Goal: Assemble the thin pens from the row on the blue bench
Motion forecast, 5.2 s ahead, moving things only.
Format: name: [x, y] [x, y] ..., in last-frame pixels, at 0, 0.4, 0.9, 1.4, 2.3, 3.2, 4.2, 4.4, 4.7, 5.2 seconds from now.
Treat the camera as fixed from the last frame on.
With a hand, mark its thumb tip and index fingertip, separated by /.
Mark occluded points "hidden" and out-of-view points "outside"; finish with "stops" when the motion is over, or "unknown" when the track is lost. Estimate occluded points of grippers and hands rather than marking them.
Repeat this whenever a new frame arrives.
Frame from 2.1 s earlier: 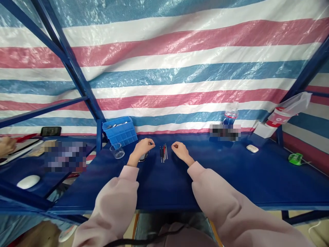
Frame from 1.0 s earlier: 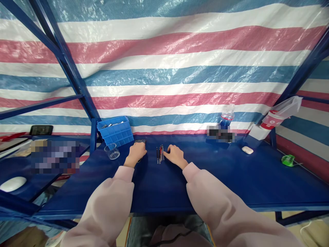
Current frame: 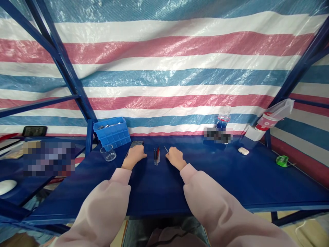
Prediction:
thin light gray pen: [167, 151] [167, 147] [164, 141] [158, 145] [159, 143] [149, 143] hidden hidden hidden hidden
left hand: [144, 155]/[143, 155] [146, 154]/[144, 154] [150, 147]/[149, 147] [149, 145]/[150, 145] [153, 144]/[153, 140] [151, 146]/[149, 150] [155, 153]/[151, 155] [155, 153]/[151, 155] [156, 153]/[153, 156] [158, 153]/[155, 158]
right hand: [169, 154]/[170, 153] [168, 151]/[169, 152] [168, 146]/[165, 141] [167, 148]/[163, 146] [165, 148]/[163, 147] [153, 168]/[153, 153] [154, 165]/[155, 154] stops

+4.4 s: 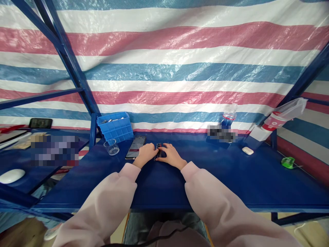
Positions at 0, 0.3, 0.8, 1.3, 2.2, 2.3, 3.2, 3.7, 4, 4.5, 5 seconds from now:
thin black pen: hidden hidden hidden hidden hidden hidden [172, 145] [172, 145] [172, 146] [170, 139] [164, 140]
left hand: [157, 149]/[154, 151] [159, 149]/[156, 152] [160, 149]/[158, 153] [161, 150]/[158, 154] [161, 149]/[160, 152] [158, 146]/[157, 149] [142, 156]/[143, 154] [145, 154]/[143, 152] [150, 146]/[147, 146] [160, 143]/[160, 144] [157, 138]/[156, 139]
right hand: [156, 161]/[158, 149] [156, 161]/[158, 148] [156, 162]/[159, 148] [156, 160]/[158, 150] [161, 157]/[159, 147] [164, 152]/[162, 145] [173, 150]/[173, 147] [173, 150]/[173, 147] [173, 150]/[173, 147] [172, 143]/[170, 141] [169, 143]/[166, 141]

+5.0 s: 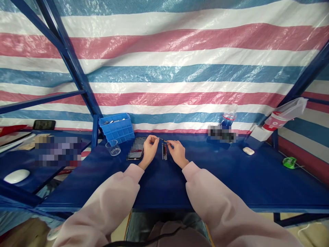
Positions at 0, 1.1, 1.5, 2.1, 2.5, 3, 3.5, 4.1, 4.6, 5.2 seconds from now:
thin black pen: [164, 141] [165, 140] [163, 139] [162, 141] [161, 147] [162, 152] [162, 154] hidden hidden hidden
left hand: [158, 138]/[157, 139] [159, 138]/[158, 139] [165, 141]/[165, 142] [163, 141]/[162, 144] [162, 146]/[159, 150] [162, 148]/[160, 152] stops
right hand: [170, 144]/[167, 142] [168, 143]/[166, 141] [167, 144]/[165, 141] [164, 145]/[164, 145] [167, 143]/[166, 145] [169, 145]/[167, 146] [162, 154]/[163, 147] [159, 166]/[160, 148] [158, 162]/[160, 149] [158, 161]/[161, 149]

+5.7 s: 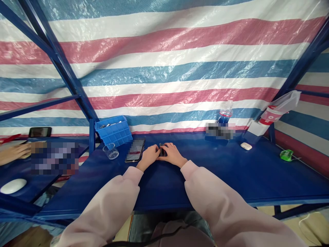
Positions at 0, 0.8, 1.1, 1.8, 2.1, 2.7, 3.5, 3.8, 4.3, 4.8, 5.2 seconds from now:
thin red pen: hidden [164, 151] [164, 151] [167, 148] [169, 146] [170, 145] [166, 143] [165, 143] [163, 144] stops
left hand: [159, 150]/[158, 152] [145, 149]/[145, 148] [142, 154]/[143, 151] [140, 158]/[142, 154] [140, 158]/[143, 155] [141, 155]/[143, 154] [154, 150]/[155, 149] [156, 146]/[157, 145] [156, 145]/[158, 145] [157, 145]/[158, 145] [158, 144]/[158, 139]
right hand: [156, 159]/[160, 148] [165, 149]/[167, 146] [165, 150]/[166, 146] [168, 149]/[168, 146] [172, 149]/[170, 146] [173, 150]/[172, 146] [169, 148]/[167, 145] [169, 147]/[166, 145] [169, 147]/[166, 145] [169, 147]/[166, 146] [166, 146]/[163, 145]

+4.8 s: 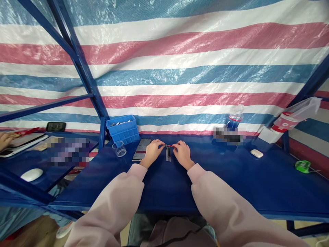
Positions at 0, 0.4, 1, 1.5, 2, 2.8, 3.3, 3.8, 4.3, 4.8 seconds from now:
thin red pen: [169, 145] [168, 144] [169, 144] [164, 148] [165, 151] stops
thin dark pen: [170, 154] [170, 154] [170, 154] [170, 154] [170, 154] [177, 146] [176, 145] [174, 143] stops
left hand: [164, 145]/[165, 146] [165, 145]/[165, 140] [170, 146]/[171, 148] [165, 150]/[163, 154] [167, 150]/[164, 154] [149, 144]/[151, 143] [145, 143]/[147, 142] [151, 147]/[150, 147] [152, 149]/[150, 147] [155, 149]/[151, 148]

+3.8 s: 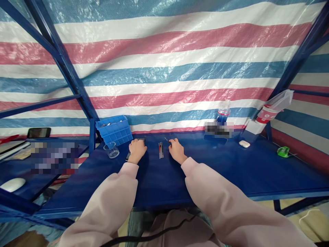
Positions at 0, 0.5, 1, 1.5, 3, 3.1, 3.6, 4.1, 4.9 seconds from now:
left hand: [144, 147]/[143, 146] [146, 148]/[143, 146] [149, 148]/[145, 148] [151, 142]/[150, 142] [158, 142]/[160, 141] [158, 142]/[159, 142] [157, 141]/[159, 142] [158, 142]/[159, 143] [161, 145]/[162, 146]
right hand: [171, 145]/[169, 142] [171, 145]/[168, 142] [170, 146]/[166, 143] [170, 145]/[167, 143] [171, 145]/[167, 144] [171, 146]/[167, 145] [171, 145]/[167, 145] [171, 146]/[166, 144] [169, 147]/[165, 148]

